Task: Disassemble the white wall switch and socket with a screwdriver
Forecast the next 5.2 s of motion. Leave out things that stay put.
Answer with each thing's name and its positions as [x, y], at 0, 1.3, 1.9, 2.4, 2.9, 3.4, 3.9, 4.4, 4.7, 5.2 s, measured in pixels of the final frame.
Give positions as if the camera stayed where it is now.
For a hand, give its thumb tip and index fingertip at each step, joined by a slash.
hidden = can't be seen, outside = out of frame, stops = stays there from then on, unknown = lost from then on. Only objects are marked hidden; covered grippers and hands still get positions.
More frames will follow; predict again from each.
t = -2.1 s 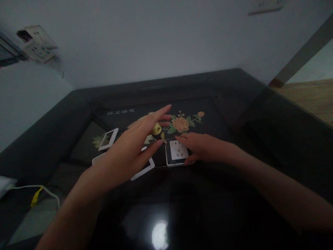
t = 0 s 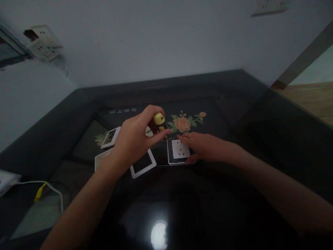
yellow and black screwdriver: [161, 124] [147, 124] stops
dark socket module with white face: [180, 149] [180, 149] [180, 150] [180, 149] [181, 149] [179, 146] [180, 135] [186, 129] [185, 129] [181, 133]
left hand: [164, 129]/[163, 116] [143, 129]/[146, 123] [170, 161]/[175, 136] [175, 162]/[182, 141] [174, 161]/[182, 144] [175, 158]/[184, 143] [173, 145]/[177, 132] [174, 135]/[174, 129] [172, 133]/[172, 128] [166, 136]/[171, 123]
right hand: [187, 161]/[177, 137] [183, 162]/[170, 142] [183, 160]/[172, 143] [192, 161]/[181, 142] [189, 159]/[182, 144] [186, 149]/[177, 141] [183, 136]/[180, 138] [189, 127]/[188, 132] [186, 130]/[177, 129] [183, 136]/[171, 135]

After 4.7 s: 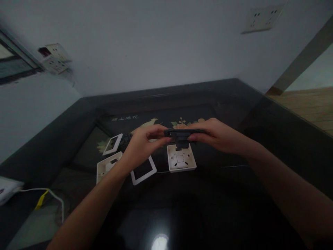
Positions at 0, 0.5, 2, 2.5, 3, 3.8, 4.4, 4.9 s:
dark socket module with white face: [183, 136] [179, 139] [171, 129] [169, 129] [168, 129] [101, 146] [107, 169] [104, 156]
left hand: [171, 139]/[172, 135] [165, 143]/[170, 131] [170, 141]/[170, 130] [167, 141]/[167, 128] [167, 142]/[166, 129] [100, 153]/[101, 145] [100, 179]/[104, 158] [103, 161]/[100, 149]
right hand: [184, 137]/[176, 136] [181, 143]/[170, 141] [176, 129]/[176, 133] [176, 136]/[173, 130] [175, 134]/[174, 132] [142, 154]/[142, 150] [140, 149]/[140, 145] [189, 168]/[180, 154]

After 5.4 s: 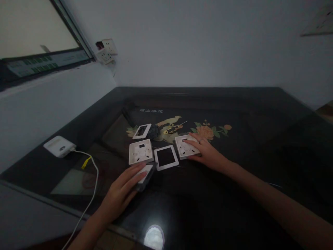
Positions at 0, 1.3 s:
white square mounting box: [187, 147] [167, 143]
left hand: [136, 184]/[145, 172] [138, 178]/[150, 166]
right hand: [190, 156]/[184, 142] [166, 154]/[166, 135]

